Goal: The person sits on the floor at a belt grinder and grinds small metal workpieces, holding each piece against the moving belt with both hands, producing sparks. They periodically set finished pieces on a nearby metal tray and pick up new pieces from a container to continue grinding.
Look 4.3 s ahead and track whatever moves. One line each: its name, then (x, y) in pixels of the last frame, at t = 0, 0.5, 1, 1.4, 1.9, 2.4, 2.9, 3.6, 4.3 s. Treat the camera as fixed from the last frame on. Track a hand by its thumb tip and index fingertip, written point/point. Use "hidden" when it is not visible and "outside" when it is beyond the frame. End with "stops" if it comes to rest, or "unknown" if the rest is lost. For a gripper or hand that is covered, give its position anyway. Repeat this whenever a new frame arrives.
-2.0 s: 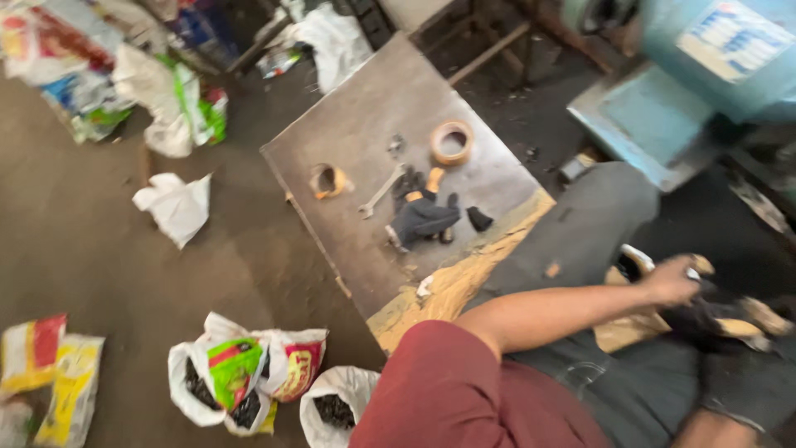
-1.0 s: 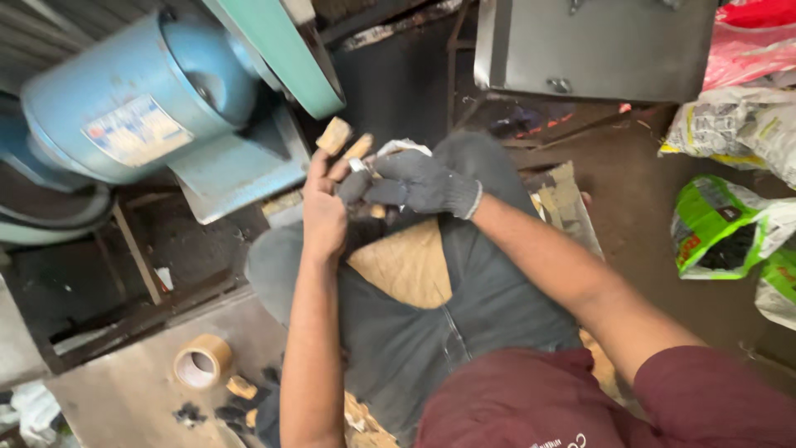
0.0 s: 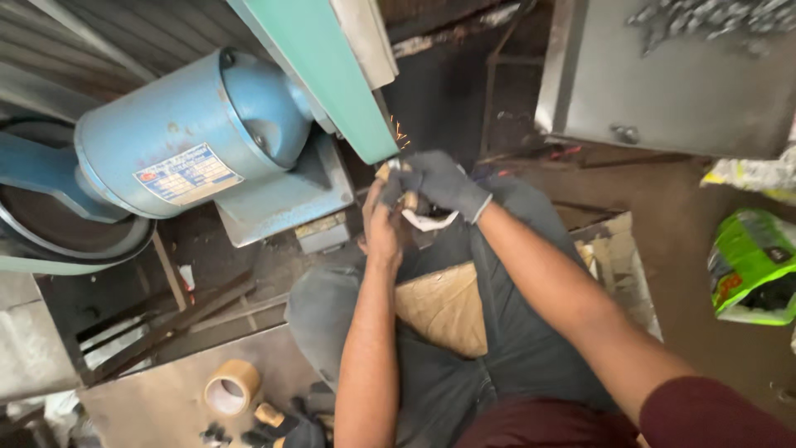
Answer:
small metal workpiece: (394, 165) (415, 183) (398, 154) (401, 179) (397, 173) (389, 169) (411, 170) hidden hidden
left hand: (395, 193)/(396, 174) (397, 201)/(396, 197) (382, 181)/(393, 163) (394, 195)/(387, 180) (386, 190)/(382, 182) (385, 187)/(381, 178) (390, 184)/(394, 177) (416, 203)/(407, 183) (399, 195)/(385, 168)
right hand: (399, 183)/(404, 180) (418, 197)/(414, 173) (410, 141)/(403, 144) (413, 186)/(407, 164) (404, 186)/(407, 179) (398, 174)/(399, 166) (413, 173)/(416, 157) (432, 156)/(438, 146) (416, 213)/(413, 194)

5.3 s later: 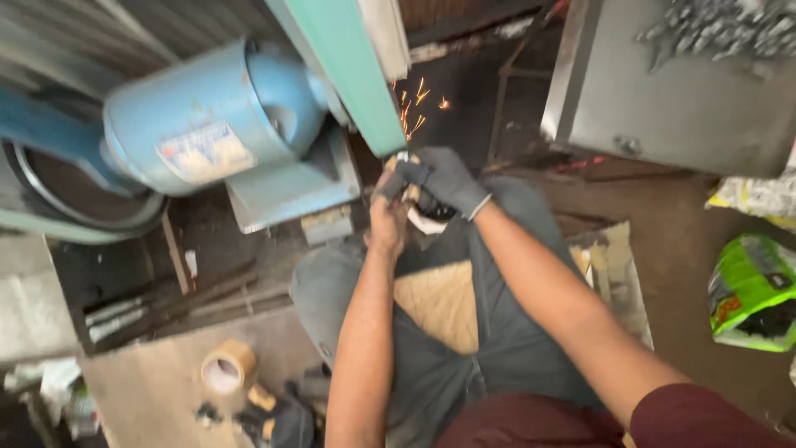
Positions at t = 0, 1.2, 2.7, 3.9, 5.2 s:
small metal workpiece: (403, 158) (412, 175) (403, 153) (599, 96) hidden
small metal workpiece: (628, 146) (628, 146) (628, 146) hidden (418, 164)
left hand: (395, 181)/(405, 164) (400, 187)/(398, 180) (396, 173)/(389, 161) (448, 245)/(457, 220) (407, 177)/(398, 160)
right hand: (405, 173)/(415, 174) (424, 173)/(417, 167) (414, 159)/(414, 158) (585, 121)/(599, 103) (433, 183)/(426, 176)

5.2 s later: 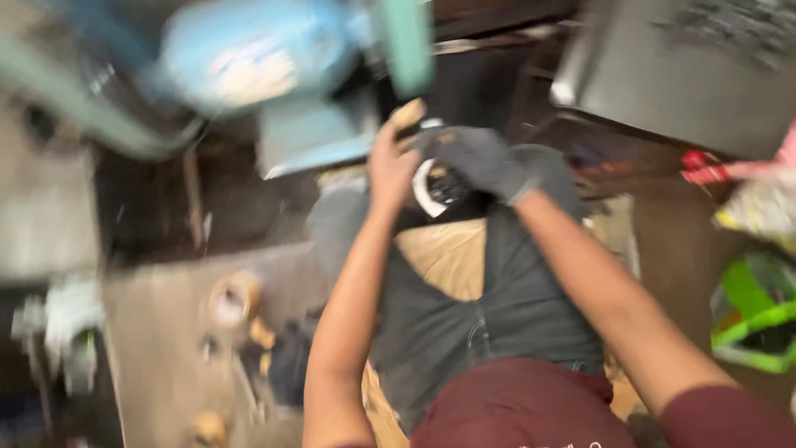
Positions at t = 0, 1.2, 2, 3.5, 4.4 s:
small metal workpiece: (429, 127) (411, 127) (425, 117) (430, 139) hidden
left hand: (419, 148)/(412, 132) (414, 150)/(414, 138) (403, 149)/(416, 137) (406, 155)/(412, 151) (424, 190)/(427, 170)
right hand: (442, 152)/(436, 148) (415, 149)/(419, 147) (434, 110)/(428, 113) (433, 142)/(435, 131) (613, 26)/(619, 26)

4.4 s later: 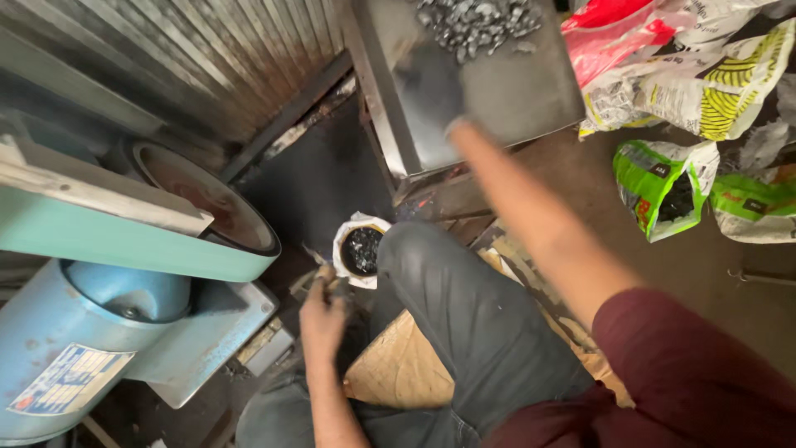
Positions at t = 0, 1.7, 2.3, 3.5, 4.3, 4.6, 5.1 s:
small metal workpiece: hidden (335, 266) (336, 267) (312, 265) (318, 265) (308, 260) (294, 248)
left hand: (337, 295)/(327, 274) (341, 259)/(325, 239) (335, 266)/(298, 252) (308, 289)/(306, 270) (312, 280)/(315, 279) (304, 281)/(307, 272) (294, 275)/(295, 253)
right hand: (393, 72)/(399, 67) (359, 263)/(342, 254) (351, 278)/(357, 264) (314, 275)/(322, 269) (322, 280)/(306, 265) (314, 258)/(309, 252) (305, 244)/(294, 237)

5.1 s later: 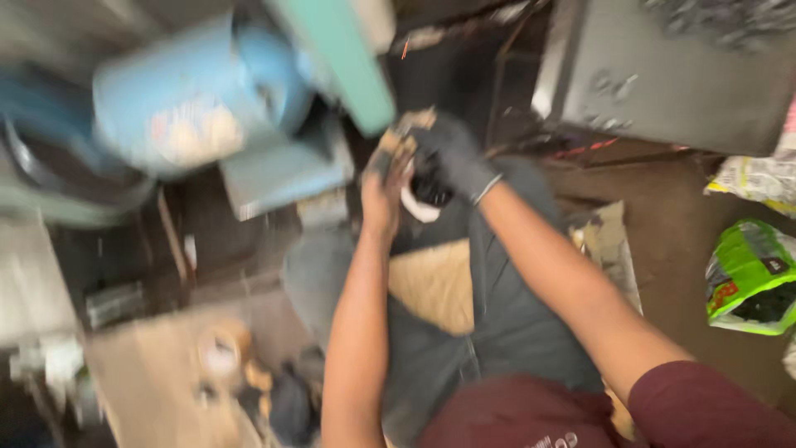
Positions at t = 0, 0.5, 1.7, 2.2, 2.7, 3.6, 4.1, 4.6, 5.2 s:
small metal workpiece: (400, 134) (404, 158) (402, 129) hidden hidden hidden hidden hidden hidden
small metal workpiece: (602, 82) (602, 82) (602, 82) (602, 82) (452, 137) (392, 158) (395, 135) (400, 138) (416, 164)
left hand: (388, 160)/(396, 142) (390, 171)/(383, 163) (387, 161)/(401, 140) (410, 180)/(405, 163) (426, 165)/(422, 138) (376, 177)/(365, 152) (385, 163)/(389, 141) (399, 169)/(399, 145) (393, 172)/(396, 170)
right hand: (415, 135)/(407, 125) (410, 171)/(411, 162) (413, 113)/(410, 115) (532, 102)/(546, 81) (467, 130)/(480, 104) (404, 182)/(405, 178) (399, 148)/(400, 149) (402, 146)/(404, 150) (422, 168)/(413, 152)

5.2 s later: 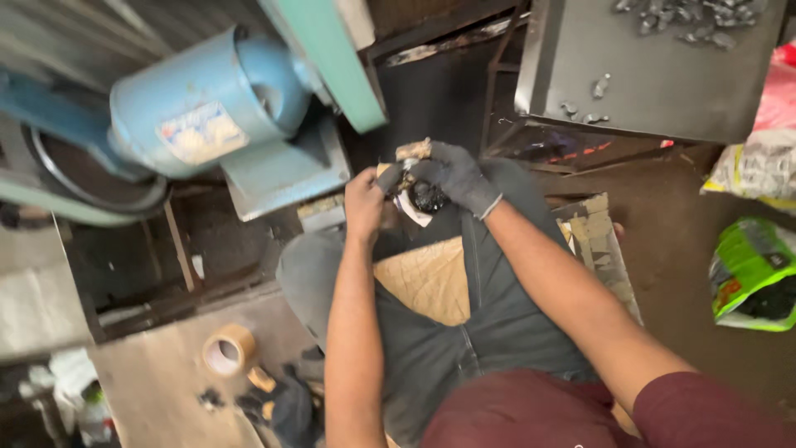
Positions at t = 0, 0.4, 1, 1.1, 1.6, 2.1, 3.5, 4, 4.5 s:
small metal workpiece: (408, 164) (396, 136) (399, 163) (393, 160) (378, 144) (401, 145) hidden hidden hidden
small metal workpiece: (601, 86) (601, 86) (601, 86) (601, 86) (601, 86) (601, 86) hidden hidden (392, 143)
left hand: (388, 176)/(391, 174) (383, 158)/(394, 144) (386, 177)/(382, 164) (381, 172)/(376, 163) (378, 168)/(371, 157) (387, 165)/(393, 150) unknown
right hand: (413, 169)/(406, 154) (403, 122)/(397, 122) (404, 179)/(409, 176) (398, 167)/(408, 166) (391, 153)/(395, 154) (409, 138)/(410, 134) (431, 184)/(432, 173) (408, 194)/(412, 186) (397, 159)/(396, 154)

